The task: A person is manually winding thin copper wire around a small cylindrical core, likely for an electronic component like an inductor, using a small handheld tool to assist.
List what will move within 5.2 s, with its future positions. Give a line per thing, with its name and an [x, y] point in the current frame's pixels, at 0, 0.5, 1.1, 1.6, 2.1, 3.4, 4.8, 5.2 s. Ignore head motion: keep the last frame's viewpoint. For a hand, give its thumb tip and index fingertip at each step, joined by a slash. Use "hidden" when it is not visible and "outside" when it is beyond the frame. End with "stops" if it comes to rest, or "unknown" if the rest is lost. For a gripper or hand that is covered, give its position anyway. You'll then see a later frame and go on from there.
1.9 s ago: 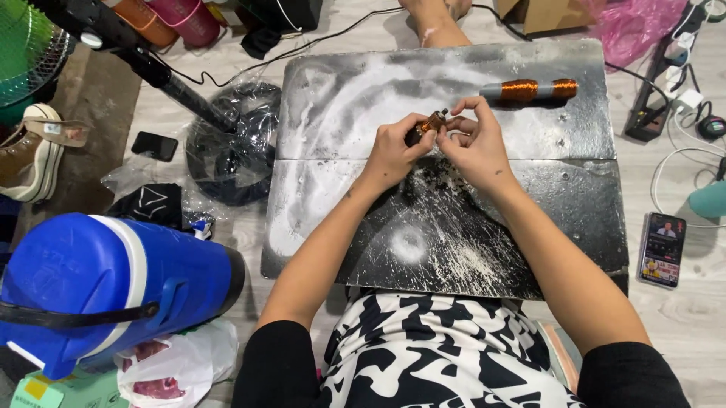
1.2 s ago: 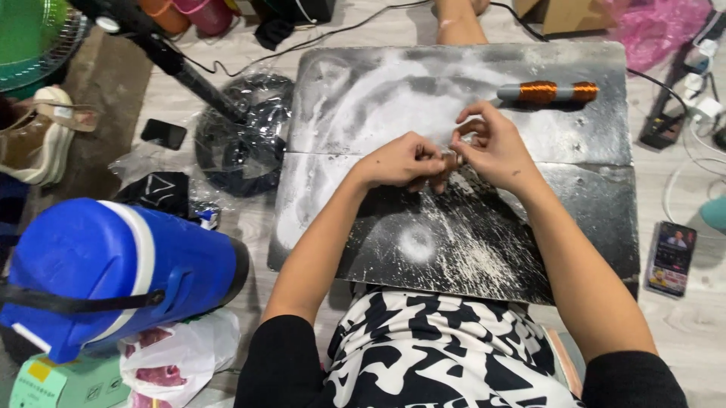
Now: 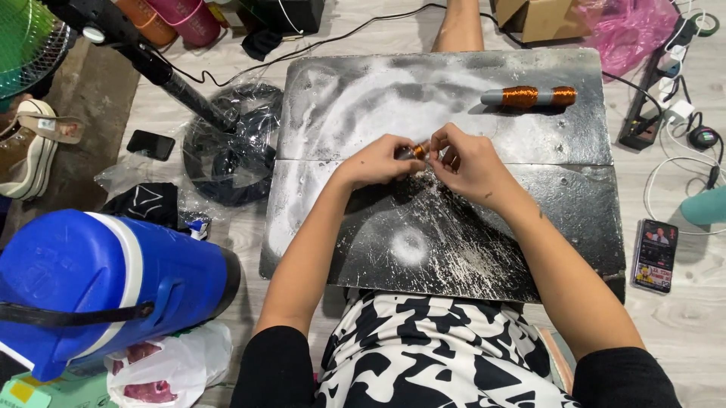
small cylindrical metal core with copper winding: [414, 151] [404, 113] [405, 116] [412, 125] [417, 134] [397, 116] [405, 118] [405, 120]
left hand: [422, 164]/[419, 165] [414, 118]/[414, 132] [415, 112]/[418, 126] [424, 125]/[424, 136] [428, 138]/[427, 145] [410, 114]/[409, 128] [418, 119]/[413, 128] [417, 119]/[411, 127]
right hand: [435, 162]/[433, 149] [459, 125]/[450, 113] [462, 144]/[472, 121] [464, 163]/[447, 139] [462, 164]/[448, 136] [481, 118]/[478, 97] [491, 119]/[482, 90] [501, 104]/[493, 139]

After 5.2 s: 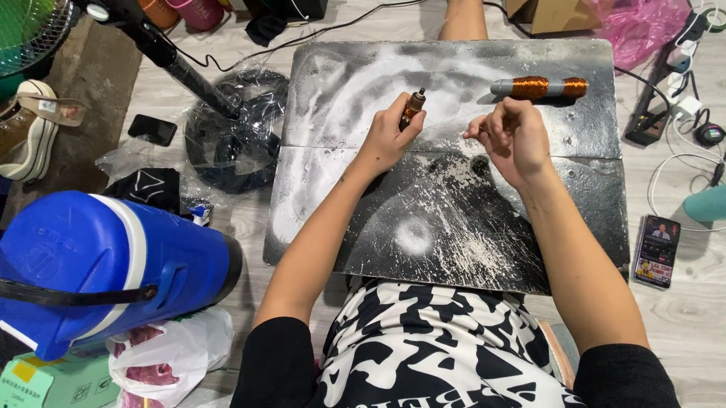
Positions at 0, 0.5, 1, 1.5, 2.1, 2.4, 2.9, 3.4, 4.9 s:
small cylindrical metal core with copper winding: [412, 110] [410, 108] [360, 93] [282, 81] [269, 96] [353, 105] [405, 133] [413, 164] [388, 142]
gray pipe spool wound with copper wire: [539, 87] [539, 87] [539, 87] [539, 87] [539, 106] [553, 125] [554, 148] stops
left hand: [424, 110]/[418, 117] [424, 110]/[419, 121] [368, 92]/[371, 102] [291, 81]/[295, 93] [281, 95]/[283, 106] [367, 112]/[370, 117] [412, 154]/[404, 154] [414, 182]/[405, 183] [383, 165]/[377, 168]
right hand: [511, 96]/[501, 131] [494, 99]/[504, 106] [466, 165]/[483, 190] [474, 180]/[488, 192] [486, 173]/[487, 160] [433, 161]/[427, 124] [424, 141]/[421, 137] [423, 144]/[423, 148] [417, 180]/[409, 179]

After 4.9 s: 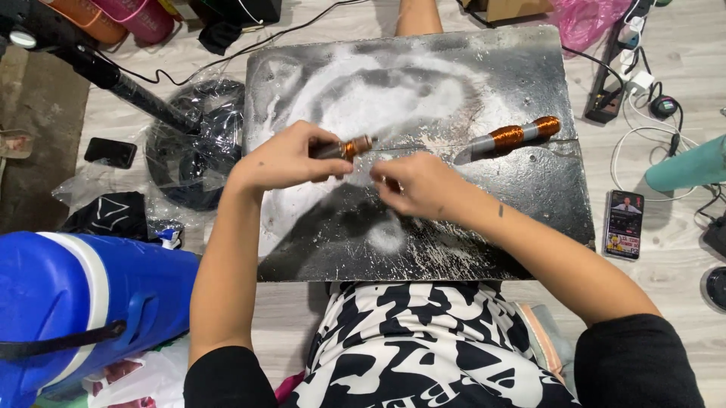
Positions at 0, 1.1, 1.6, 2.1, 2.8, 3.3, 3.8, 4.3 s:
small cylindrical metal core with copper winding: [348, 148] [338, 152] [361, 191] [360, 185] [361, 191] [355, 136] [324, 103] [307, 102]
thin loose copper wire strand: hidden hidden hidden hidden hidden hidden [384, 120] [370, 109]
left hand: [346, 172]/[340, 175] [342, 179]/[333, 178] [354, 208]/[351, 205] [353, 207]/[349, 199] [354, 212]/[356, 201] [360, 144]/[362, 146] [342, 108]/[341, 113] [334, 107]/[333, 106]
right hand: [384, 182]/[376, 182] [362, 182]/[367, 187] [362, 146]/[359, 145] [370, 160]/[362, 157] [368, 157]/[367, 156] [381, 161]/[378, 163] [426, 114]/[414, 95] [392, 111]/[379, 81]

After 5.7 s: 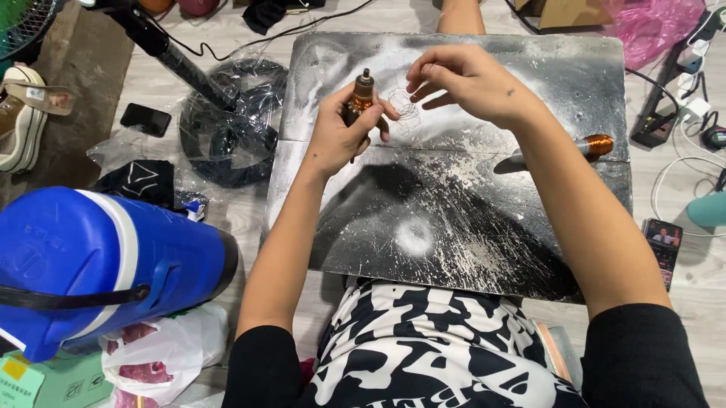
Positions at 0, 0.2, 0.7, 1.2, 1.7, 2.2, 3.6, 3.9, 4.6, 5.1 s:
small cylindrical metal core with copper winding: [360, 102] [359, 103] [370, 105] [390, 123] [367, 108] [365, 106] [362, 108] [363, 109] [377, 115] [395, 134]
thin loose copper wire strand: [405, 104] [411, 96] [408, 97] [414, 117] [413, 121] [446, 108] [427, 136] [425, 137] [415, 136] hidden
left hand: [384, 109]/[377, 111] [382, 111]/[375, 113] [389, 116]/[394, 86] [409, 136]/[406, 133] [386, 113]/[386, 109] [383, 110]/[381, 110] [376, 103]/[379, 113] [378, 107]/[378, 114] [393, 118]/[390, 125] [416, 139]/[402, 156]
right hand: [422, 72]/[410, 81] [426, 68]/[418, 82] [422, 66]/[415, 86] [427, 86]/[410, 46] [434, 102]/[428, 83] [541, 12]/[537, 12] [450, 126]/[446, 117] [453, 125]/[445, 116] [435, 128]/[426, 121] [424, 139]/[426, 140]

